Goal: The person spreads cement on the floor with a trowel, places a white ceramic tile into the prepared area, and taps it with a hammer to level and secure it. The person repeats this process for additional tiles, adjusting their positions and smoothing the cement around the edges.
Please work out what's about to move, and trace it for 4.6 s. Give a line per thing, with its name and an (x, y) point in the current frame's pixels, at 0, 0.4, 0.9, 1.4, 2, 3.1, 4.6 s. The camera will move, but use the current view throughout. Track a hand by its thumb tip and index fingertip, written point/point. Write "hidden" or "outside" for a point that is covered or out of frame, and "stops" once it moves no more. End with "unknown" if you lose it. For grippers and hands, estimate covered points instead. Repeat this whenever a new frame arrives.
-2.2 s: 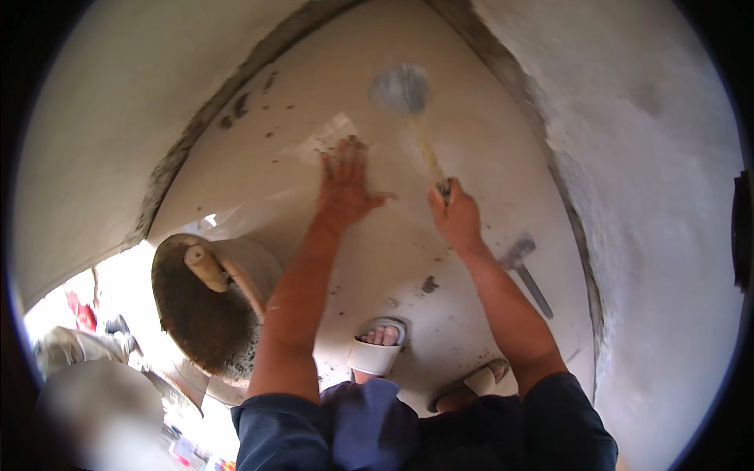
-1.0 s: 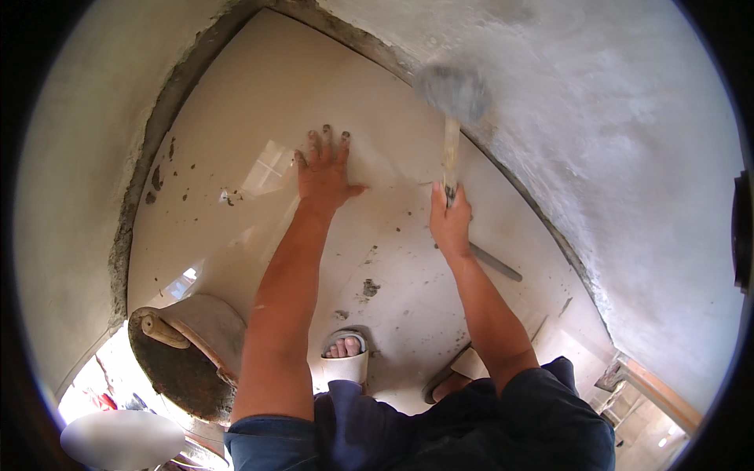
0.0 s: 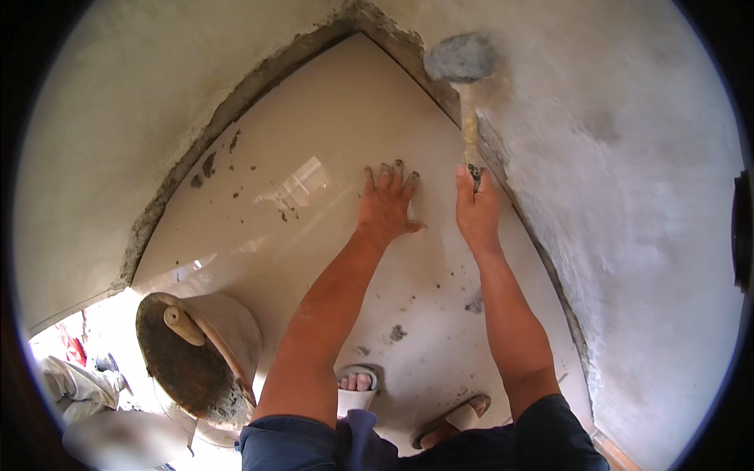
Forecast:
rubber mallet with wooden handle: (467, 92) (433, 47) (408, 38) (440, 79) (476, 174) (479, 198) (487, 171)
left hand: (419, 227)/(411, 172) (422, 220)/(408, 162) (421, 216)/(408, 158) (422, 216)/(409, 158) (415, 212)/(398, 158) unknown
right hand: (455, 172)/(462, 183) (420, 114)/(431, 125) (405, 101)/(418, 114) (433, 141)/(444, 154) (471, 233)/(475, 246) (456, 268)/(459, 281) (477, 226)/(482, 234)

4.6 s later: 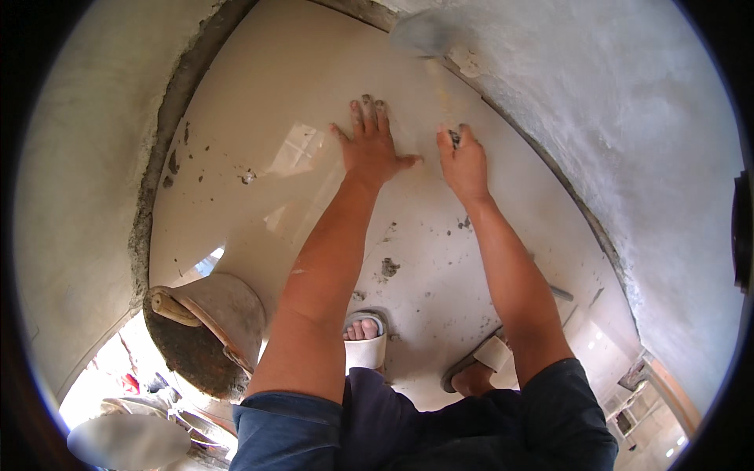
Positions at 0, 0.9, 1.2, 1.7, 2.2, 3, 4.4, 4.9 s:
rubber mallet with wooden handle: (434, 66) (469, 127) (459, 123) (447, 127) (400, 137) (280, 90) (389, 141) (396, 66)
right hand: (440, 128)/(454, 137) (472, 191)/(481, 203) (469, 181)/(480, 195) (449, 184)/(462, 195) (418, 196)/(435, 203) (307, 133)/(333, 136) (414, 200)/(433, 206) (416, 137)/(434, 150)

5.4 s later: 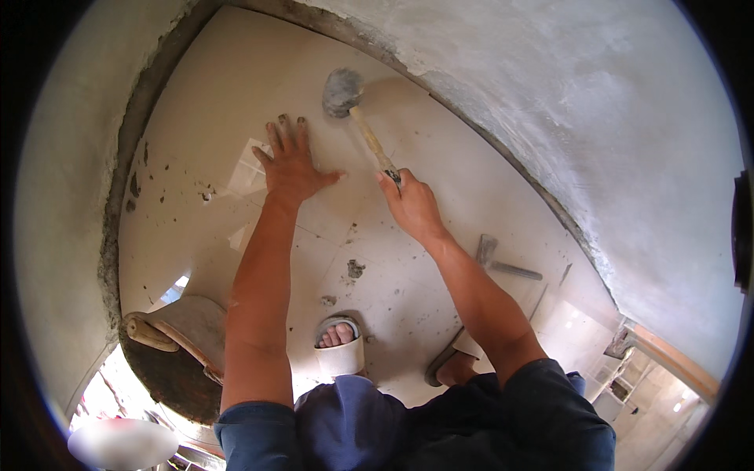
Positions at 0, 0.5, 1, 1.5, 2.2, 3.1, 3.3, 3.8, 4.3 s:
rubber mallet with wooden handle: (357, 117) (369, 88) (314, 64) (345, 74) (317, 97) (378, 206) (356, 193) (377, 282) (375, 308)
left hand: (336, 174)/(300, 120) (313, 143)/(274, 96) unknown
right hand: (381, 179)/(396, 189) (395, 152)/(410, 165) (346, 107)/(365, 119) (376, 135)/(393, 150) (356, 157)/(375, 170) (403, 258)/(414, 261) (383, 248)/(398, 248) (413, 302)/(430, 292) (416, 320)/(428, 307)

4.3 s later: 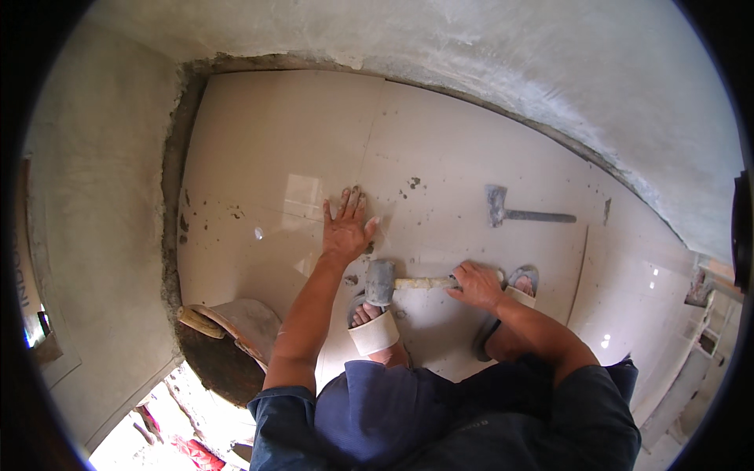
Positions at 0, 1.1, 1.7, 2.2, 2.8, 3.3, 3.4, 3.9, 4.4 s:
rubber mallet with wooden handle: (401, 284) (344, 94) (342, 96) (339, 100) (375, 205) (376, 217) stops
trowel with wooden handle: (204, 325) (204, 325) (204, 325) (204, 325) (204, 325) (204, 325) (204, 325) (233, 328) (235, 455)
left hand: (374, 221)/(361, 197) (342, 155)/(316, 124) unknown
right hand: (449, 292)/(460, 276) (381, 136)/(395, 137) (389, 131)/(403, 133) (394, 131)/(412, 127) (434, 209)/(442, 191) (456, 300)/(462, 266) (340, 330)/(333, 294) (232, 315)/(227, 306) (222, 456)/(215, 450)

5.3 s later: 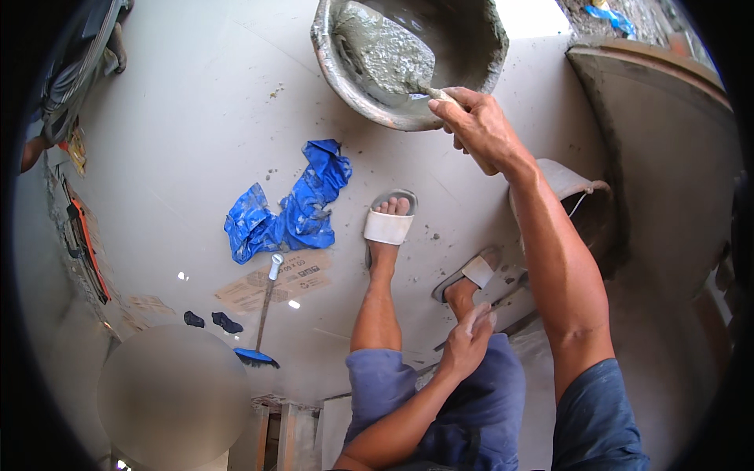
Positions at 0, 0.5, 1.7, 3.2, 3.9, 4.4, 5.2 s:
trowel with wooden handle: (403, 65) (446, 77) (549, 231) (563, 245) (540, 247) (545, 272) (528, 240)
worn pinkish bucket of dark mortar: (575, 214) (575, 214) (564, 221) (555, 243) (546, 250) (544, 262) (542, 244)
left hand: (495, 320)/(488, 306) (325, 150)/(361, 138) (547, 195)/(532, 192) (546, 236)/(558, 222) (535, 224)/(542, 210) (545, 241)/(553, 225) (531, 213)/(537, 197)
right hand: (436, 101)/(439, 109) (494, 123)/(485, 113) (550, 259)/(554, 251) (571, 256)/(574, 252) (524, 273)/(529, 270) (533, 298)/(535, 293) (513, 261)/(512, 258)

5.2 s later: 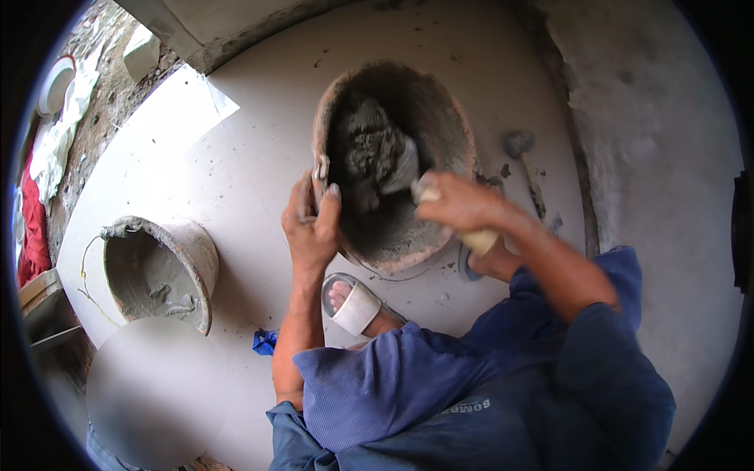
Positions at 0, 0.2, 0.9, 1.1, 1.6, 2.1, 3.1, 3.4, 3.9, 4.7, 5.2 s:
trowel with wooden handle: (401, 174) (414, 127) (449, 173) (463, 156) (396, 252) (425, 127) (454, 165) (463, 166) (511, 100) (467, 166) (468, 141)
worn pinkish bucket of dark mortar: (394, 167) (400, 157) (407, 174) (414, 181) (399, 176) (400, 164) (473, 147) (473, 144) (438, 143) (485, 123) (465, 122)
left hand: (332, 186)/(320, 165) (339, 160)/(328, 136) (359, 175)/(350, 147) (403, 191)/(400, 158) (346, 206)/(338, 178) (356, 171)/(349, 144) (444, 120)/(424, 100) (442, 122)/(418, 103) (399, 124)/(373, 113) (466, 90)/(435, 76) (432, 94)/(403, 84)
right hand: (427, 207)/(431, 199) (438, 153)/(432, 140) (497, 191)/(501, 178) (493, 157)/(495, 152) (406, 275)/(411, 272) (460, 161)/(460, 147) (480, 178)/(482, 178) (503, 184)/(503, 179) (545, 131)/(535, 135) (492, 168)/(485, 163) (520, 161)/(512, 154)

